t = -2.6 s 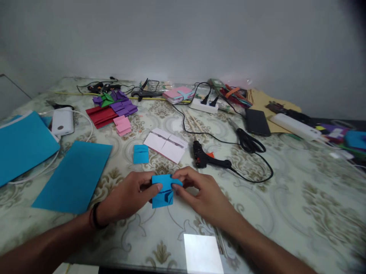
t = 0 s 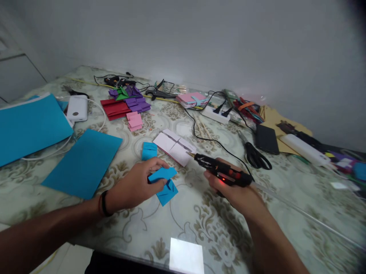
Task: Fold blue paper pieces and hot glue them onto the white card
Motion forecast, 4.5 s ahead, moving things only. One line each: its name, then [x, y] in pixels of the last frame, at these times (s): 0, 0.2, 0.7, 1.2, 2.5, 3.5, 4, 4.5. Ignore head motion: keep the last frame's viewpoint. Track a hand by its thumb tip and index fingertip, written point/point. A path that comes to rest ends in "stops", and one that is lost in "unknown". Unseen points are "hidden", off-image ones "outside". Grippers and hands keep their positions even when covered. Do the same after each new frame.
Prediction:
black hot glue gun: [223, 170] [212, 180] [204, 184] [202, 184] [206, 184] [210, 183] stops
left hand: [166, 181]/[169, 170] [165, 181]/[169, 170] [165, 180]/[168, 170] [165, 181]/[169, 171] [166, 180]/[169, 172] [165, 173]/[167, 167] [162, 169]/[163, 165] [161, 168]/[162, 163]
right hand: [205, 171]/[216, 179] [194, 181]/[208, 189] [190, 185]/[201, 194] [189, 185]/[201, 193] [192, 185]/[205, 195] [194, 183]/[207, 193] stops

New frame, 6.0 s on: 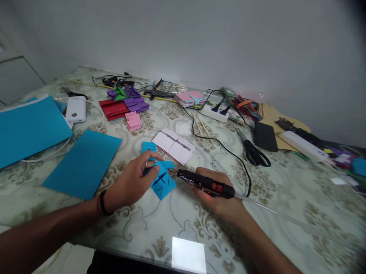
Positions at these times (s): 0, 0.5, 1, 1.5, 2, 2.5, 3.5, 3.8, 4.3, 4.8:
folded blue paper piece: [162, 179] [163, 180] [162, 178] [162, 177] [161, 177] [162, 182] [169, 200] stops
black hot glue gun: [206, 183] [208, 182] [205, 182] [207, 180] [216, 166] [209, 156] [204, 159] stops
left hand: [159, 167]/[161, 163] [160, 169]/[163, 164] [160, 168]/[163, 162] [159, 165]/[160, 160] [159, 166]/[160, 161] [161, 169]/[164, 165] [168, 199]/[178, 178] [168, 200]/[177, 179] [168, 193]/[176, 181] [169, 197]/[176, 181]
right hand: [191, 183]/[205, 194] [193, 182]/[207, 192] [190, 182]/[201, 192] [189, 179]/[202, 189] [199, 168]/[206, 173] [216, 165]/[212, 156] [175, 187]/[175, 187] [174, 189]/[175, 190] [172, 191]/[177, 195] [172, 191]/[180, 197]

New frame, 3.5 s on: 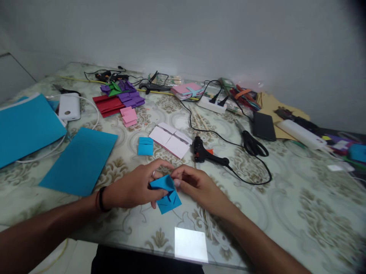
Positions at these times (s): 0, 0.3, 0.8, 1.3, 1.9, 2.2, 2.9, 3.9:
right hand: [172, 181]/[172, 180] [171, 183]/[173, 184] [169, 185]/[175, 189] [169, 185]/[177, 190] [166, 190]/[180, 194] [164, 192]/[181, 198] [177, 178]/[181, 200] [173, 184]/[176, 192]

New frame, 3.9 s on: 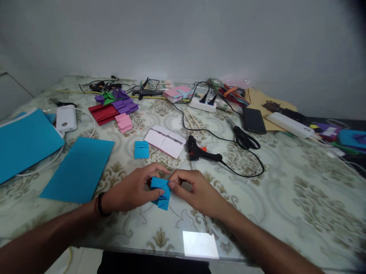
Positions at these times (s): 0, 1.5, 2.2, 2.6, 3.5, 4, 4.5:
folded blue paper piece: [161, 193] [161, 192] [161, 194] [161, 193] [159, 184] stops
left hand: [162, 192]/[168, 174] [163, 187]/[159, 192] [161, 191]/[162, 191] [161, 191]/[163, 191] [159, 187]/[163, 183] [153, 170]/[157, 173] [147, 160]/[149, 169]
right hand: [168, 183]/[172, 191] [168, 188]/[182, 198] [167, 190]/[171, 196] [169, 194]/[171, 196] [174, 185]/[175, 190] [176, 186]/[174, 189] [175, 182]/[174, 187]

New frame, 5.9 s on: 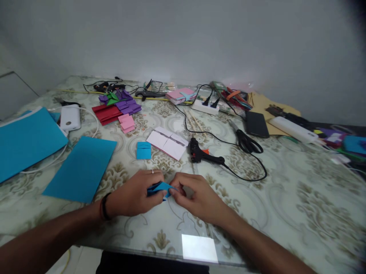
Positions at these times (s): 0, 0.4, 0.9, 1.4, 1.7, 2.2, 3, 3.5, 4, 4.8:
left hand: [163, 190]/[154, 193] [161, 188]/[153, 191] [162, 189]/[155, 193] [162, 186]/[153, 189] [161, 184]/[153, 188] [161, 181]/[149, 186] [160, 180]/[150, 184] [162, 187]/[156, 191] [162, 186]/[154, 190] [162, 186]/[152, 190]
right hand: [170, 190]/[174, 197] [174, 189]/[173, 194] [168, 189]/[173, 198] [173, 186]/[167, 189] [175, 183]/[168, 185] [175, 178]/[170, 177] [179, 173]/[172, 172] [166, 189]/[170, 193] [169, 187]/[173, 195] [176, 189]/[173, 195]

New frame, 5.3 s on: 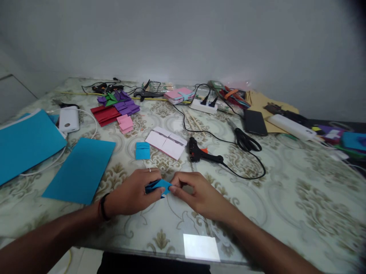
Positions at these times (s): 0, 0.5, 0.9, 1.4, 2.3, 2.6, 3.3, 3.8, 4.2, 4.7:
folded blue paper piece: [161, 187] [160, 185] [160, 185] [160, 187] [162, 194] [161, 200] [159, 187] [162, 192] [162, 189] [164, 189]
left hand: [161, 187]/[152, 191] [161, 184]/[151, 188] [162, 184]/[151, 188] [161, 186]/[154, 190] [164, 192]/[153, 196] [164, 197]/[152, 200] [165, 184]/[151, 192] [162, 186]/[150, 192] [162, 180]/[150, 189] [162, 177]/[143, 185]
right hand: [169, 188]/[174, 196] [174, 183]/[169, 188] [173, 180]/[168, 181] [171, 188]/[174, 196] [168, 189]/[178, 197] [167, 192]/[180, 199] [165, 192]/[178, 200] [167, 193]/[176, 199] [170, 183]/[170, 184] [172, 180]/[183, 189]

